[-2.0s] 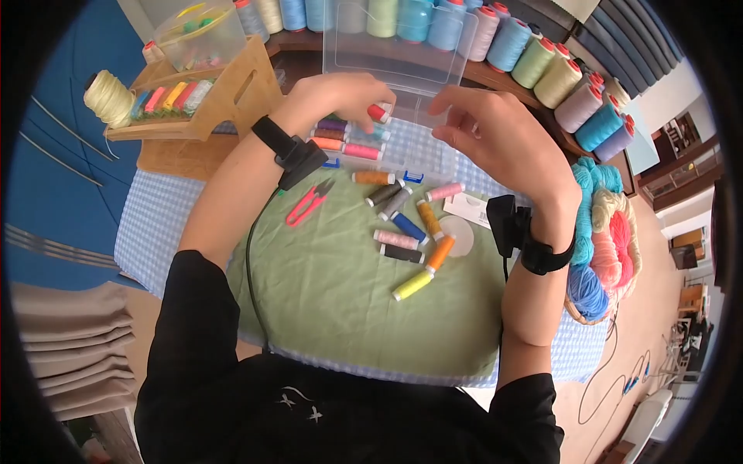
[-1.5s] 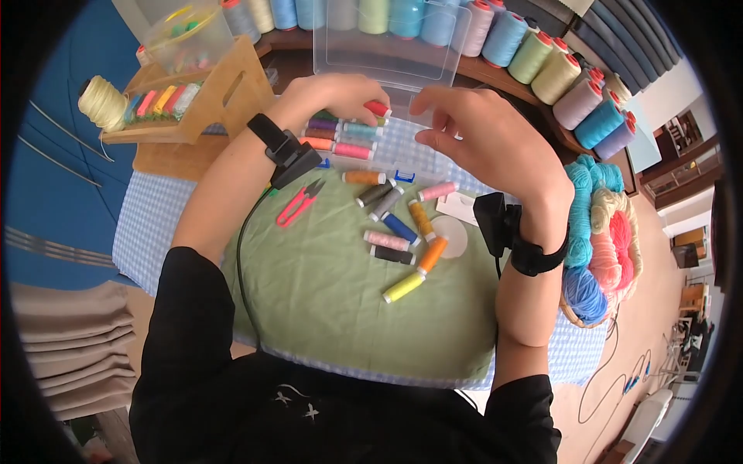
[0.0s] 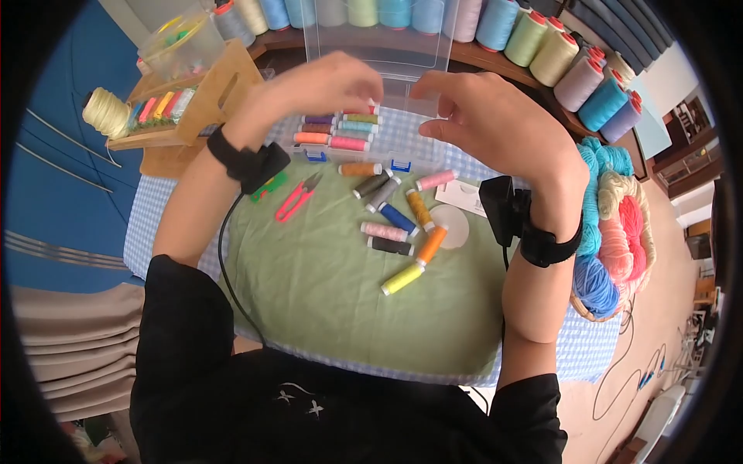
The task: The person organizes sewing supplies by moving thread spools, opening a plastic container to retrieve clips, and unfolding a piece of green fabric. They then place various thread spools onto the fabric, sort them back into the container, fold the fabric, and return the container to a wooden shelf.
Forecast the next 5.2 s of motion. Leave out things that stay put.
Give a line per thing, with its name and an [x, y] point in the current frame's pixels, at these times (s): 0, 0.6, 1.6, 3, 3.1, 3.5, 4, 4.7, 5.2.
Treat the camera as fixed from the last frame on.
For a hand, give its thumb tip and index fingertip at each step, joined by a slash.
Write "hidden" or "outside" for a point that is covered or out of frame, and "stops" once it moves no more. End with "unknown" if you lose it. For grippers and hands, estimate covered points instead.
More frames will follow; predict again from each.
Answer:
pale pink thread spool: [384, 231] [389, 241] [383, 94] [365, 93] stops
yellow thread spool: [403, 278] [403, 278] [403, 278] [403, 278] [403, 278] [400, 266] [407, 213] [414, 151] [412, 157]
black thread spool: [390, 246] [390, 246] [390, 246] hidden hidden hidden hidden [405, 140] [403, 142]
blue thread spool: [397, 218] [397, 218] [397, 218] hidden hidden hidden hidden [409, 132] [415, 131]
orange thread spool: [432, 245] [432, 245] [432, 245] [432, 245] [432, 245] [426, 242] [426, 199] stops
left hand: [364, 109]/[371, 97] [381, 254]/[383, 231] [369, 101]/[377, 90] [404, 277]/[425, 234] [402, 284]/[431, 239] [383, 268]/[409, 236] [380, 269]/[407, 252] [394, 147]/[414, 136] [420, 150]/[433, 146]
right hand: [430, 124]/[422, 92] [429, 124]/[424, 94] [442, 120]/[438, 90] [459, 136]/[454, 112] [466, 161]/[458, 140] [436, 242]/[432, 226] [445, 198]/[445, 188] [441, 204]/[442, 188] [438, 202]/[443, 187]

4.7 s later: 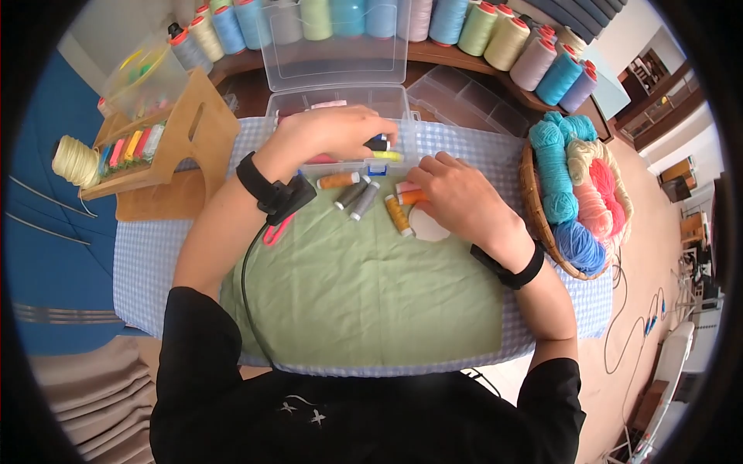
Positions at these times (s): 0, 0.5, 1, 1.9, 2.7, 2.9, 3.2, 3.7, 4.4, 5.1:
yellow thread spool: [387, 154] [387, 160] [380, 158] hidden [362, 160] stops
orange thread spool: [413, 197] [412, 195] [410, 194] [434, 183] [375, 131] [377, 131] [377, 133] [368, 133] stops
pink thread spool: [409, 187] [408, 185] [408, 185] [441, 173] [374, 121] [375, 121] [376, 120] [368, 122] stops
mustard thread spool: [397, 215] [397, 215] [397, 215] [397, 215] [397, 215] [397, 215] [397, 215] [397, 215] [395, 223] [371, 97]
left hand: [368, 153]/[385, 139] [393, 152]/[404, 147] [378, 147]/[386, 149] [357, 147]/[387, 143] [329, 122]/[348, 114] [347, 138]/[368, 129] [349, 138]/[359, 133] [334, 124]/[344, 118] [354, 212]/[342, 183] [356, 219]/[366, 193]
right hand: [422, 200]/[420, 185] [418, 199]/[421, 184] [416, 199]/[422, 183] [442, 192]/[434, 162] [380, 122]/[374, 113] [391, 127]/[383, 121] [382, 131]/[376, 124] [384, 121]/[372, 111] [394, 215]/[395, 204] [378, 104]/[382, 95]

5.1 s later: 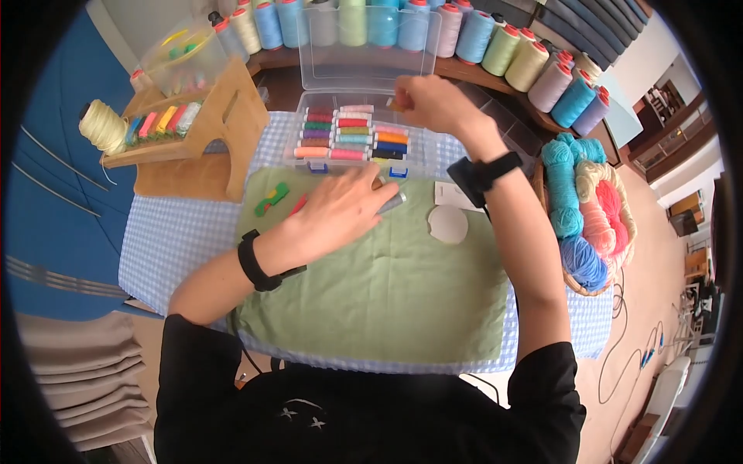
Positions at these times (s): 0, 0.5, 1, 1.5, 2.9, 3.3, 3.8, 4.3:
mustard thread spool: [398, 104] [392, 121] stops
brown thread spool: hidden [381, 187] hidden hidden hidden hidden hidden [394, 114]
light grey thread spool: [391, 203] [392, 208] [399, 218] [403, 109] [411, 113] [405, 116] hidden hidden
dark grey thread spool: [378, 183] [386, 153] [393, 125] [400, 98] [428, 80] [437, 81] [421, 142] [421, 142]
left hand: [374, 215]/[387, 191] [368, 215]/[392, 193] [383, 223]/[409, 204] [392, 114]/[412, 97] [425, 82]/[425, 72] [375, 111]/[410, 113] stops
right hand: [404, 112]/[409, 103] [409, 116]/[399, 113] [405, 99]/[400, 95] [433, 79]/[432, 76] [431, 92]/[431, 75] [431, 89]/[437, 78] [425, 124]/[426, 112] [426, 108]/[430, 101]

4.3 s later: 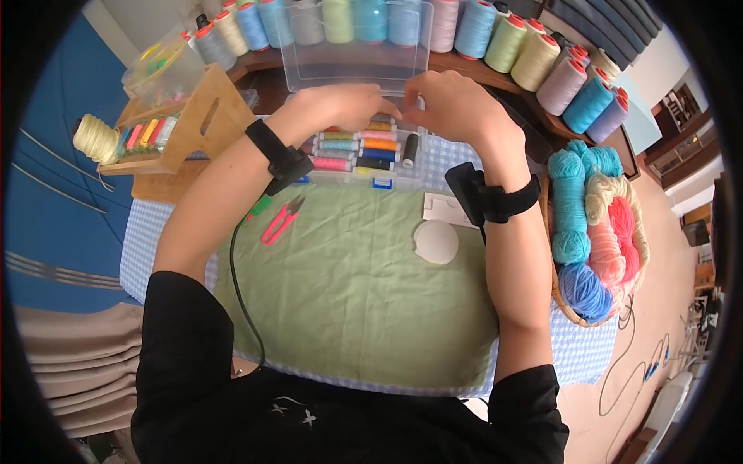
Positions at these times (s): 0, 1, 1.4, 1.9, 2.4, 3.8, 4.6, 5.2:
dark grey thread spool: [410, 150] [410, 150] [409, 156] [412, 158] [407, 166] hidden [413, 165] [413, 165]
left hand: [358, 114]/[396, 114] [370, 94]/[367, 88] [414, 147]/[389, 136] [417, 145]/[395, 141] [417, 158]/[398, 150] [358, 108]/[354, 91] [334, 33]/outside [403, 184]/[410, 170]
right hand: [412, 112]/[419, 104] [425, 65]/[427, 60] [423, 69]/[424, 66] [407, 82]/[416, 80] [406, 88]/[413, 82] [413, 95]/[418, 84] [425, 45]/[428, 43] [452, 35]/[460, 39]

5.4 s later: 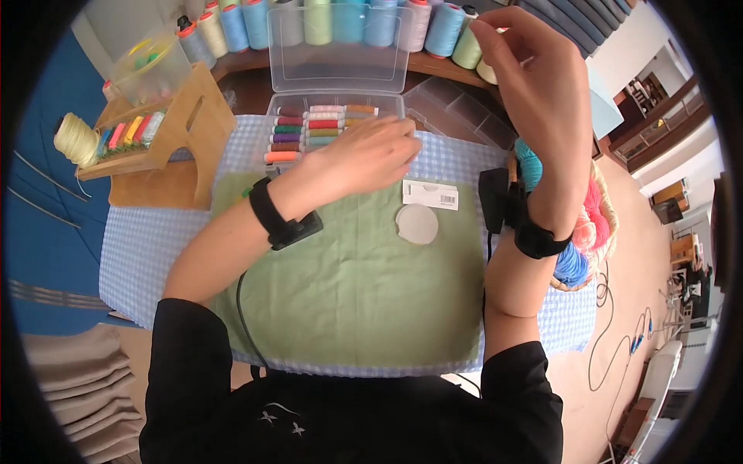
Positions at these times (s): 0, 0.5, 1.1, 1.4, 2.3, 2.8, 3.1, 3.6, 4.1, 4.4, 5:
clear plastic divider tray: [457, 110] [466, 111] [485, 105] [423, 44] [320, 122] [323, 125] [322, 126] stops
left hand: [407, 164]/[406, 153] [451, 138]/[454, 136] [456, 62]/[476, 71] [386, 28]/[411, 19] [325, 160]/[335, 148] [333, 174]/[345, 161] stops
right hand: [486, 26]/[493, 32] [522, 35]/[525, 38] [516, 52]/[524, 47] [475, 57]/[485, 54] [399, 92]/[405, 84] [392, 102]/[396, 89] [391, 104]/[394, 90] [420, 93]/[421, 84] [445, 210]/[440, 193] [441, 213]/[438, 187] [447, 207]/[445, 183]

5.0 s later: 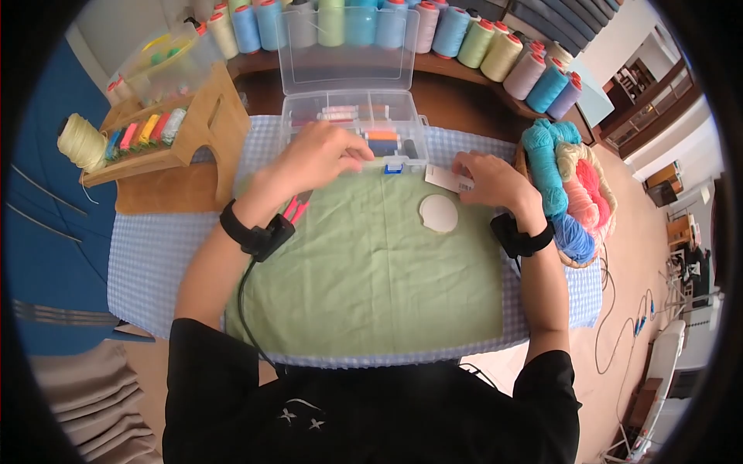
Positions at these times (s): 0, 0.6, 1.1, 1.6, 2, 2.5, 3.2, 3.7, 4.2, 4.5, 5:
white needle packet with barcode: [449, 180] [455, 171] [412, 106] [383, 137] stops
round white disc: [439, 213] [439, 213] [439, 213] [439, 213] [435, 215] [431, 213] [403, 95] [389, 108] stops
pink thread snips: [296, 209] [296, 209] [296, 209] [296, 209] [291, 225] [332, 161] [326, 155] [313, 154] stops
green needle threader: hidden hidden hidden [265, 198] [265, 198] [265, 198] [265, 198] [265, 198] [261, 201] [256, 191] [329, 116]
left hand: [357, 167]/[367, 154] [357, 166]/[365, 156] [357, 165]/[364, 154] [324, 165]/[320, 158] [300, 220]/[292, 201] [325, 170]/[316, 154] [291, 152]/[317, 142] [272, 168]/[263, 154] [265, 200]/[259, 178] [257, 191]/[256, 167] [301, 134]/[314, 111]
right hand: [464, 196]/[461, 174] [474, 186]/[476, 164] [431, 127]/[432, 102] [418, 142]/[405, 138] [437, 212]/[432, 195] [435, 211]/[417, 190] [401, 109]/[398, 81] [402, 111]/[399, 104] [406, 111]/[403, 99] stops

